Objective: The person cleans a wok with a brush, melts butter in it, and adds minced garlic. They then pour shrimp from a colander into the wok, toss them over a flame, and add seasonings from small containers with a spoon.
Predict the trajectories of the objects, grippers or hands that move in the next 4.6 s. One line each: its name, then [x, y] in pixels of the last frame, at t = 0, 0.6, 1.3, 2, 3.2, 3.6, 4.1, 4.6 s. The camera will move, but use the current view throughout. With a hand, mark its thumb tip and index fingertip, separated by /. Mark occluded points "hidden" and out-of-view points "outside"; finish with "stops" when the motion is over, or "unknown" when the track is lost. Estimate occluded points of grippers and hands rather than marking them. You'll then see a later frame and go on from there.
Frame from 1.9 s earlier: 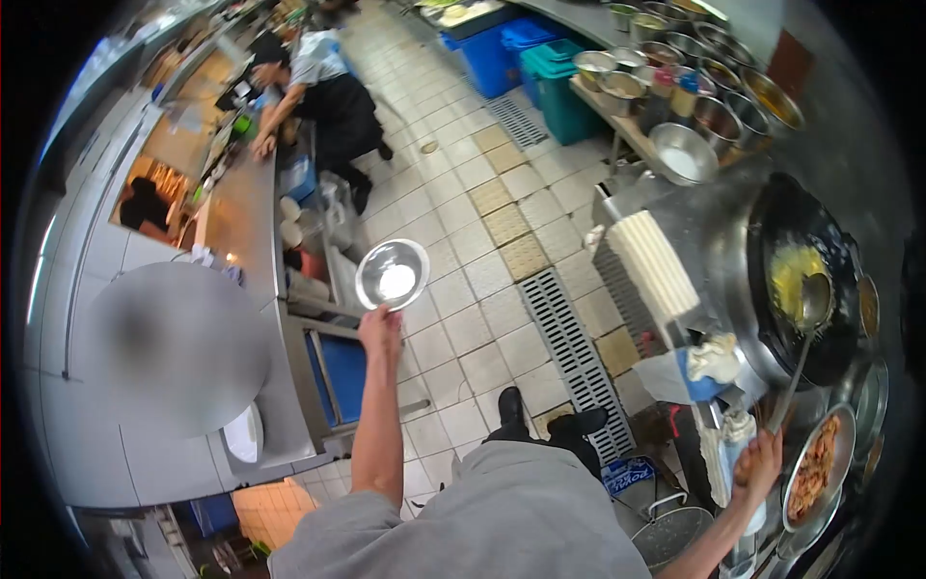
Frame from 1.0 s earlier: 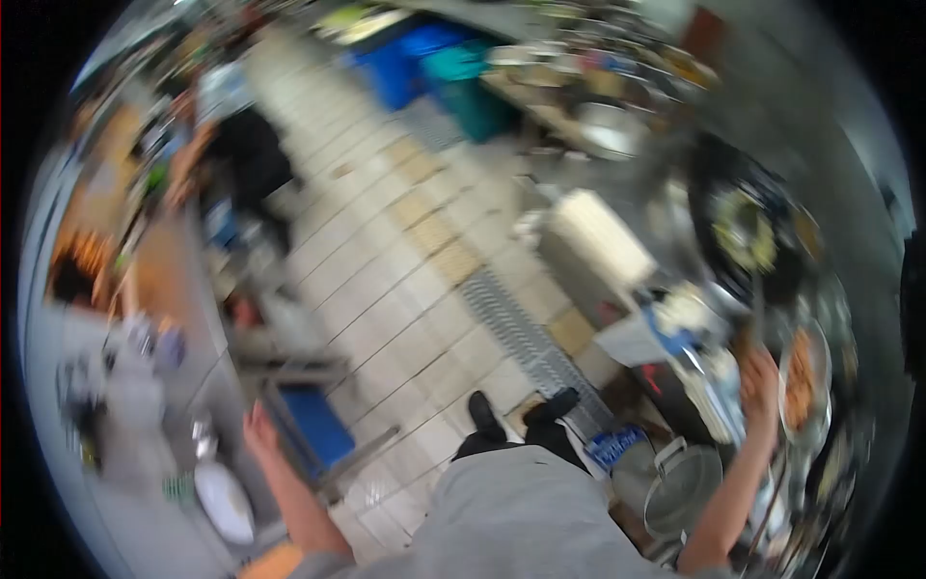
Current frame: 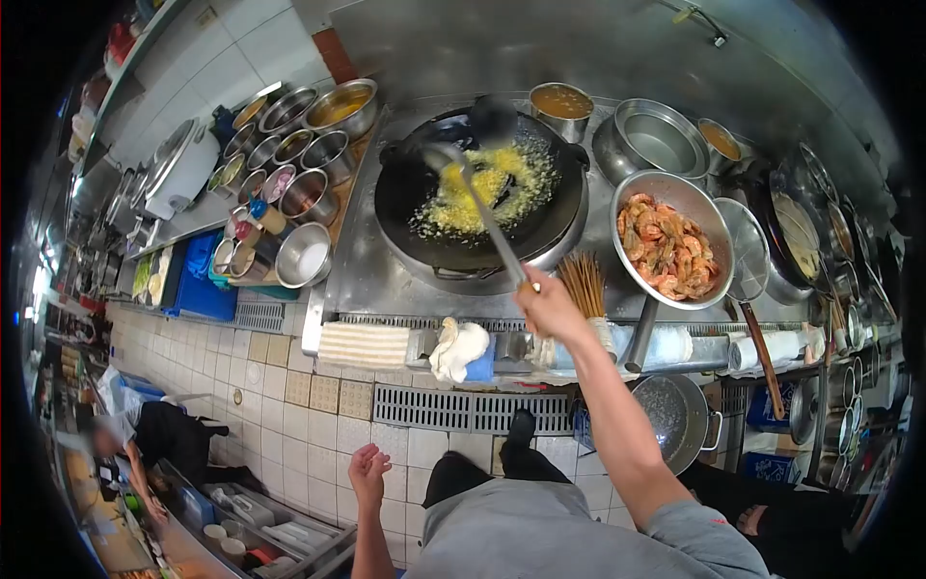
long steel ladle with wooden grip: [482, 211] [465, 224] [481, 228] [504, 199] [460, 197] [511, 198] [517, 220] [522, 217]
left hand: [378, 456]/[373, 446] [385, 417]/[382, 404] [355, 414]/[352, 402] [387, 408]/[387, 394] [389, 421]/[388, 405] [390, 423]/[389, 409] [397, 418]/[395, 404] [416, 411]/[415, 396]
right hand: [517, 296]/[521, 267] [504, 330]/[511, 294] [519, 339]/[533, 305] [517, 298]/[533, 269] [482, 288]/[492, 258] [526, 293]/[543, 261] [545, 321]/[553, 284] [545, 320]/[554, 287]

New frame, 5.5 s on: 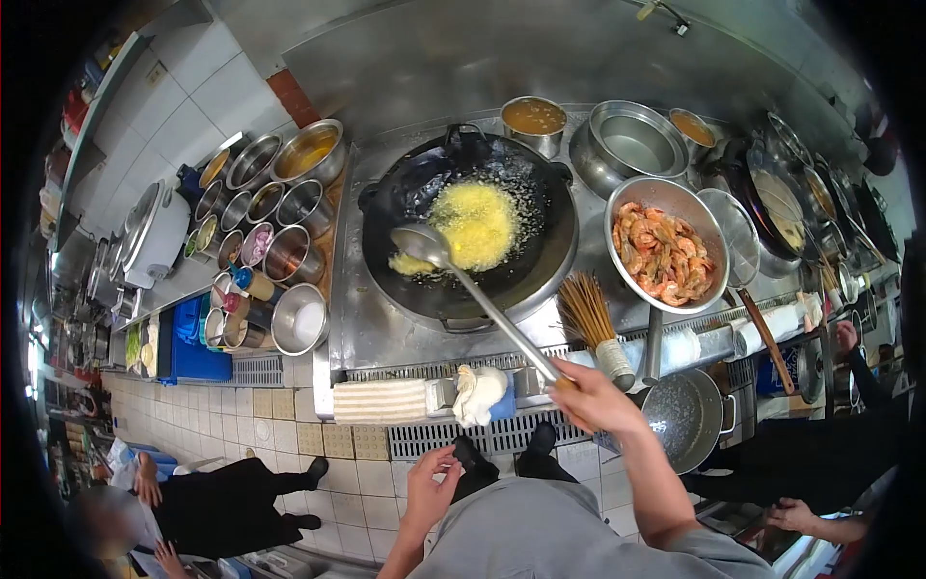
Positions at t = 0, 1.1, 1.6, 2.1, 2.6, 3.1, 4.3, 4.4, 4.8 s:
long steel ladle with wooden grip: [476, 292] [470, 286] [486, 272] [475, 273] [482, 270] [495, 258] [491, 270] [521, 268] [485, 271]
left hand: [458, 466]/[455, 449] [451, 469]/[449, 453] [460, 469]/[458, 453] [465, 469]/[463, 452] [470, 468]/[469, 451] [478, 459]/[477, 444] [475, 449]/[473, 432] [470, 452]/[468, 435] [479, 444]/[477, 428]
right hand: [553, 397]/[546, 358] [532, 382]/[530, 356] [534, 380]/[537, 344] [524, 371]/[525, 334] [529, 364]/[531, 330] [528, 361]/[534, 322] [554, 375]/[552, 339] [584, 371]/[583, 335] [550, 375]/[548, 340]

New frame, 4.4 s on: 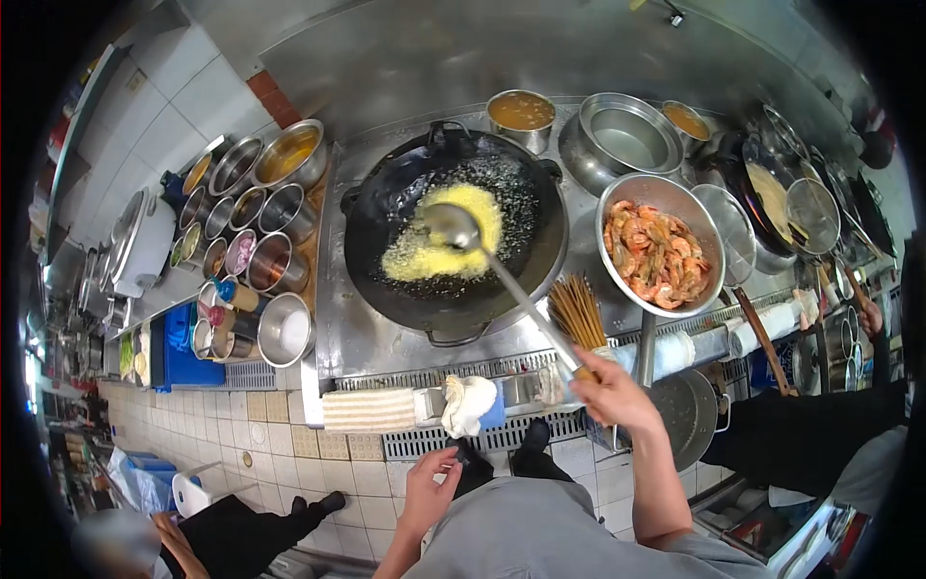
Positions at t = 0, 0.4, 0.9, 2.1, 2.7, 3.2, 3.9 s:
long steel ladle with wooden grip: [506, 279] [468, 283] [471, 275] [509, 286] [512, 296] [640, 279] [771, 307]
left hand: [459, 467]/[456, 450] [467, 459]/[465, 443] [479, 457]/[477, 439] [465, 459]/[461, 442] [487, 461]/[485, 442] [622, 332]/[622, 327] [637, 277]/[630, 269]
right hand: [573, 388]/[572, 348] [538, 393]/[536, 353] [537, 389]/[533, 355] [580, 388]/[580, 354] [576, 408]/[573, 366] [667, 434]/[673, 391] [733, 446]/[751, 411]

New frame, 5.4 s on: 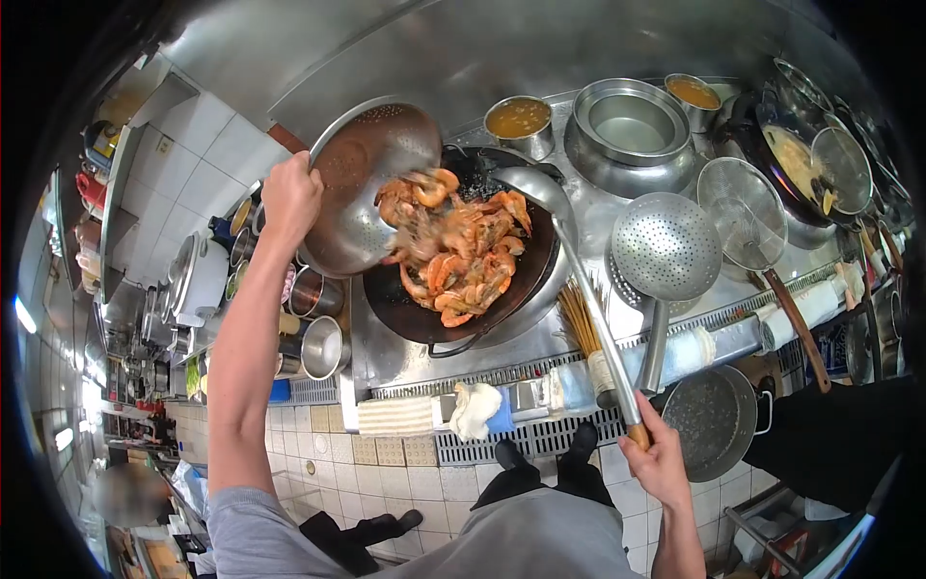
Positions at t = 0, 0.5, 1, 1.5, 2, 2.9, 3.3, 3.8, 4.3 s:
long steel ladle with wooden grip: [582, 281] [512, 271] [483, 286] [506, 307] [501, 309] [494, 297] [498, 290] [516, 311] [479, 304]
steel colander: [365, 185] [345, 210] [323, 360] outside outside outside hidden hidden hidden
left hand: [310, 170]/[305, 173] [278, 227]/[274, 229] [312, 436]/[309, 432] outside outside outside outside [426, 497]/[406, 486] [475, 412]/[463, 385]
right hand: [625, 443]/[638, 395] [574, 400]/[576, 353] [530, 406]/[540, 367] [542, 394]/[551, 361] [546, 394]/[552, 360] [533, 395]/[544, 367] [538, 395]/[544, 371] [614, 450]/[619, 401] [555, 390]/[553, 353]

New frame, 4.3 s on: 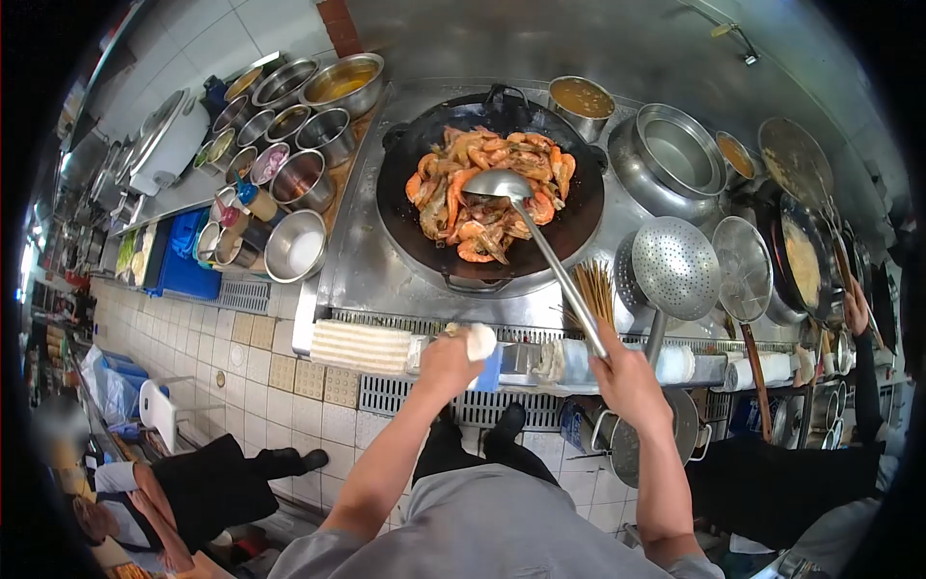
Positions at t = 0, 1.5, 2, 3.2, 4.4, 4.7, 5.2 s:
long steel ladle with wooden grip: [544, 249] [521, 351] [526, 322] [531, 301] [576, 267] [576, 223] [527, 264]
black wok: [491, 188] [477, 218] [484, 219] [478, 205] [482, 179] stops
crumpled white cloth: [472, 342] [450, 341] [444, 346] [445, 325] [475, 345] [474, 358] [474, 358]
pile of shrimp: [489, 193] [476, 226] [489, 212] [481, 199] [477, 182] [477, 182] [486, 187]
left hand: [472, 363]/[465, 331] [451, 327]/[454, 328] [446, 338]/[450, 333] [444, 313]/[450, 315] [489, 359]/[479, 316] [500, 295]/[488, 286] [493, 289]/[484, 289]
right hand: [598, 360]/[603, 323] [594, 510]/[610, 450] [598, 493]/[616, 432] [610, 474]/[626, 415] [569, 444]/[596, 399] [582, 379]/[600, 335] [557, 398]/[571, 359]

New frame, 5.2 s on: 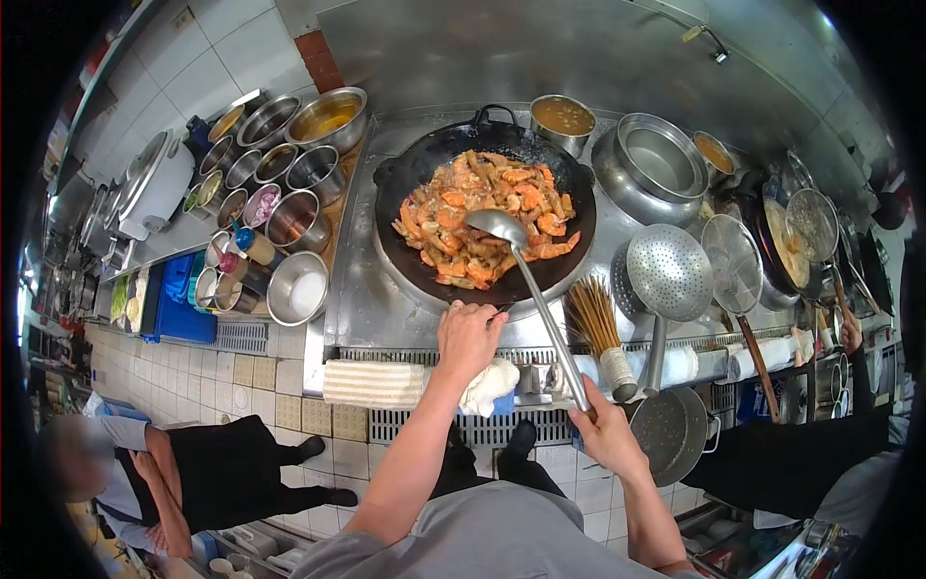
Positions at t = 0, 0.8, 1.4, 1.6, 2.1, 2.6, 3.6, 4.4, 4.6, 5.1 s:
long steel ladle with wooden grip: [534, 291] [566, 251] [509, 286] [461, 322] [394, 388] [405, 396] [353, 421] [234, 470] [209, 463] [160, 395]
left hand: [503, 318]/[494, 318] [499, 319]/[488, 311] [543, 424]/[545, 398] [520, 442]/[519, 426] [438, 521]/[430, 506] [450, 533]/[442, 517] [383, 553]/[379, 540] [263, 561]/[264, 551] [238, 544]/[239, 536] [165, 465]/[169, 459]
right hand: [576, 413]/[585, 376] [587, 401]/[593, 354] [529, 466]/[523, 440] [527, 473]/[511, 468] [555, 397]/[552, 398] [549, 405]/[549, 400] [551, 399]/[548, 401] [265, 452]/[302, 476] [253, 492]/[278, 492] [199, 394]/[203, 386]

